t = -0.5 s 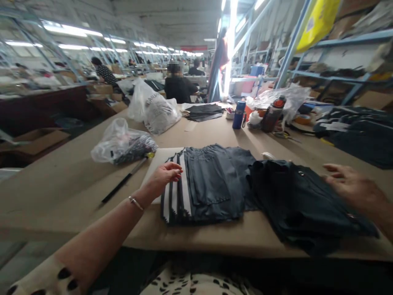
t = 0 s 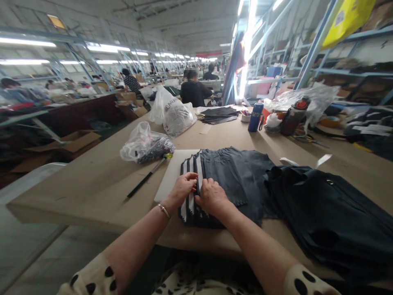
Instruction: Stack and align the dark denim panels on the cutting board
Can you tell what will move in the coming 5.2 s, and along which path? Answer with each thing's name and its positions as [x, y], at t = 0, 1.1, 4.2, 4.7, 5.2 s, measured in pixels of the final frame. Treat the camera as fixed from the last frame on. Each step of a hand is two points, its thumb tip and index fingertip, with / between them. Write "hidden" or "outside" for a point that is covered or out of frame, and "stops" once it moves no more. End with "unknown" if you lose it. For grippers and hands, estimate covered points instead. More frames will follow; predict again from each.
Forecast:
dark denim panel with zipper: [232, 179] [232, 179] [253, 230] [269, 214] [328, 197]
right hand: [197, 196]/[203, 186] [201, 189]/[205, 186] [258, 177]/[259, 179] [306, 181]/[305, 184] [329, 194]/[327, 179]

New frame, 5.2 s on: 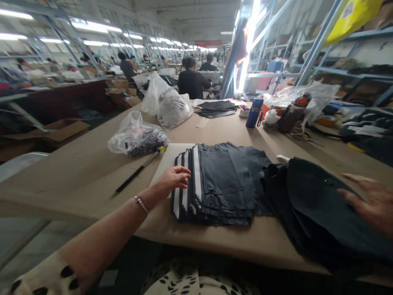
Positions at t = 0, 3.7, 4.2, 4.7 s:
dark denim panel with zipper: [226, 176] [213, 184] [237, 241] [257, 195]
right hand: [324, 195]/[323, 179] [242, 204]/[234, 192] [258, 192]/[256, 199] [280, 168]/[282, 178]

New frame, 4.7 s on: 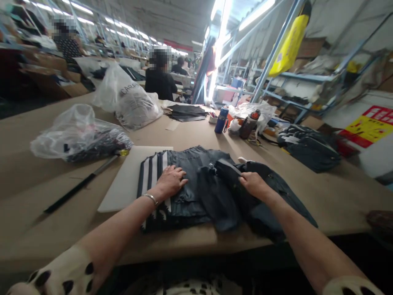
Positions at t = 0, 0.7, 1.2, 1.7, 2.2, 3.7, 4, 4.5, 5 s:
dark denim panel with zipper: [224, 193] [270, 164] [267, 196] stops
dark denim panel with zipper: [189, 180] [189, 180] [189, 180] [189, 180] [189, 180] [189, 180] [189, 180] [198, 179] [200, 188]
left hand: [188, 181]/[187, 179] [186, 180]/[184, 175] [187, 180]/[185, 175] [187, 181]/[186, 178] [177, 169]/[175, 162] [161, 163]/[165, 163] [161, 163]/[165, 163] [160, 164]/[163, 164] [181, 174]/[179, 179]
right hand: [241, 167]/[242, 176] [321, 151]/[314, 154] [284, 172]/[285, 164] [252, 188]/[251, 181] [260, 186]/[258, 185] [160, 206]/[168, 199] [161, 191]/[170, 184] [167, 186]/[169, 187] [192, 189]/[191, 185]

